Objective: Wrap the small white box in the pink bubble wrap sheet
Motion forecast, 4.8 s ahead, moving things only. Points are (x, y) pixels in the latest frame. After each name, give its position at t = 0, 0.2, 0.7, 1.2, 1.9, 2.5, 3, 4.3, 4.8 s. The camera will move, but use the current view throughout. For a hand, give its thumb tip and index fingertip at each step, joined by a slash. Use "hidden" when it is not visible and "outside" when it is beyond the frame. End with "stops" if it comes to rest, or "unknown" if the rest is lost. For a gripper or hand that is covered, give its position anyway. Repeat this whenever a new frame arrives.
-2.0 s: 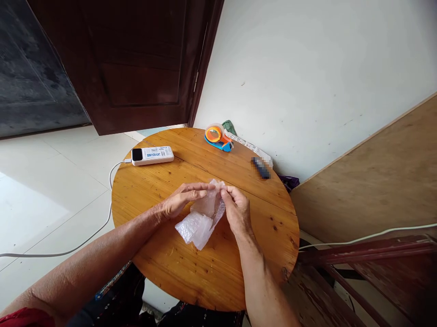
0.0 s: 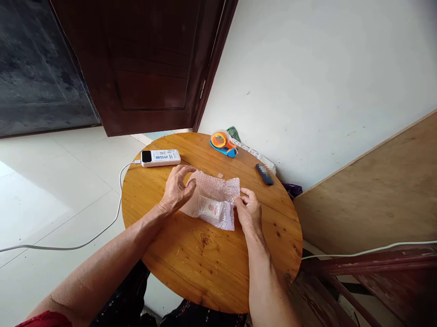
pink bubble wrap sheet: (212, 198) (215, 197) (214, 199) (205, 215) (202, 213) (205, 213) (205, 196) (206, 208) (207, 205)
small white box: (211, 209) (211, 209) (211, 209) (211, 209) (208, 209) (259, 228) (259, 227) (252, 219) (211, 205)
left hand: (194, 179)/(196, 172) (202, 199)/(210, 188) (199, 227)/(211, 231) (203, 257)/(207, 262) (213, 261)/(209, 242) (214, 261)/(210, 243) (205, 224)/(206, 219) (207, 242)/(207, 201) (206, 241)/(204, 194)
right hand: (234, 195)/(238, 189) (236, 195)/(239, 189) (238, 197)/(238, 191) (238, 199)/(237, 192) (209, 217)/(207, 199) (259, 228)/(262, 216) (215, 212)/(214, 199) (246, 222)/(253, 210) (209, 214)/(213, 193)

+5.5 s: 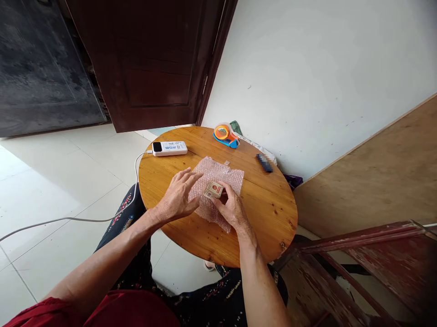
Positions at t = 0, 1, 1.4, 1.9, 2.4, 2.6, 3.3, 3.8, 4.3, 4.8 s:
left hand: (196, 199)/(204, 176) (213, 187)/(213, 189) (211, 192)/(210, 193) (198, 210)/(203, 210) (194, 210)/(199, 213) (205, 196)/(207, 198) (212, 190)/(212, 192) (208, 193)/(207, 195) (208, 193)/(211, 191) (208, 190)/(208, 186)
right hand: (213, 197)/(216, 182) (230, 190)/(228, 180) (235, 186)/(231, 185) (217, 197)/(221, 183) (215, 196)/(217, 183) (227, 189)/(227, 179) (223, 194)/(225, 199) (223, 194)/(223, 199) (228, 189)/(230, 197) (218, 201)/(208, 197)

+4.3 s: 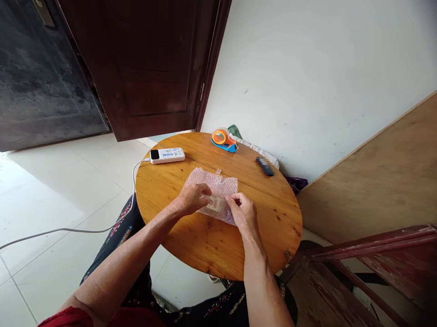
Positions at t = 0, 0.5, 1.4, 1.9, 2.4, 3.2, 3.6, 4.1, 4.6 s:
pink bubble wrap sheet: (213, 193) (215, 192) (211, 190) (211, 189) (216, 191) (222, 198) (221, 195) (215, 191) (214, 191)
left hand: (206, 200)/(210, 198) (206, 196)/(206, 192) (187, 198)/(183, 200) (192, 196)/(190, 195) (205, 194)/(203, 195) (208, 206)/(213, 208) (209, 206)/(216, 207) (215, 206)/(218, 208) (213, 209)/(219, 187)
right hand: (227, 195)/(230, 203) (216, 208)/(206, 204) (211, 208)/(204, 203) (213, 209)/(207, 209) (217, 211)/(208, 209) (246, 218)/(247, 210) (227, 207)/(235, 197) (224, 199)/(224, 190) (221, 205)/(215, 192)

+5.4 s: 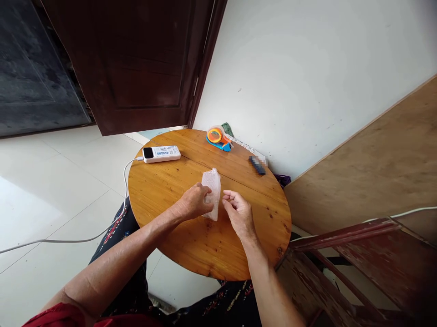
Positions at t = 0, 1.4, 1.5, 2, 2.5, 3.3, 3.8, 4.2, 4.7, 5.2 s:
pink bubble wrap sheet: (212, 193) (213, 196) (213, 195) (213, 195) (213, 196) (213, 193) (212, 190) (214, 191) (212, 206) (209, 210)
left hand: (209, 204)/(210, 197) (211, 207)/(217, 196) (211, 208)/(218, 197) (213, 208)/(218, 202) (213, 207)/(218, 201) (208, 206)/(212, 202) (206, 207)/(212, 197) (208, 204)/(206, 185) (211, 204)/(211, 196) (206, 214)/(212, 202)
right hand: (223, 199)/(223, 193) (226, 180)/(226, 177) (229, 179)/(224, 177) (227, 173)/(217, 173) (216, 180)/(220, 177) (219, 175)/(220, 178) (220, 172)/(222, 178) (221, 177)/(220, 178) (217, 211)/(213, 210) (213, 218)/(208, 213)

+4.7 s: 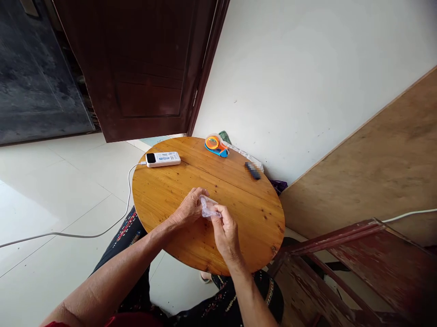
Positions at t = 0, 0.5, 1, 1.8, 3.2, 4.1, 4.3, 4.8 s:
left hand: (209, 206)/(209, 198) (204, 215)/(210, 204) (206, 204)/(205, 208) (208, 206)/(210, 194) (210, 204)/(209, 185) (206, 201)/(212, 190) stops
right hand: (214, 211)/(210, 210) (210, 218)/(206, 214) (215, 199)/(213, 199) (211, 198)/(211, 190) (214, 187)/(212, 191) (214, 205)/(205, 200) (209, 212)/(205, 202) (215, 214)/(210, 203)

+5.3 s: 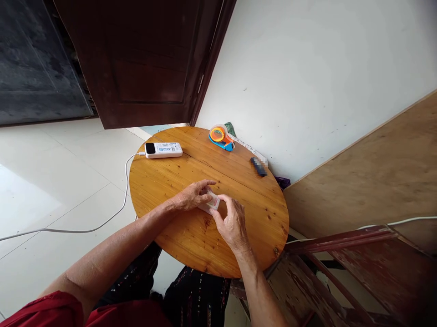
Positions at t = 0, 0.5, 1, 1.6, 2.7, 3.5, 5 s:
small white box: (210, 203) (209, 202) (210, 202) (210, 201) (212, 205) (211, 213) (203, 213)
left hand: (212, 198)/(216, 183) (201, 174)/(199, 170) (209, 196)/(213, 178) (206, 193)/(212, 175) (213, 207)/(218, 183) (215, 207)/(222, 182) (211, 185)/(206, 178)
right hand: (213, 207)/(216, 196) (232, 198)/(230, 190) (218, 204)/(218, 185) (215, 202)/(215, 189) (240, 184)/(238, 189) (234, 186)/(237, 181) (234, 186)/(230, 184)

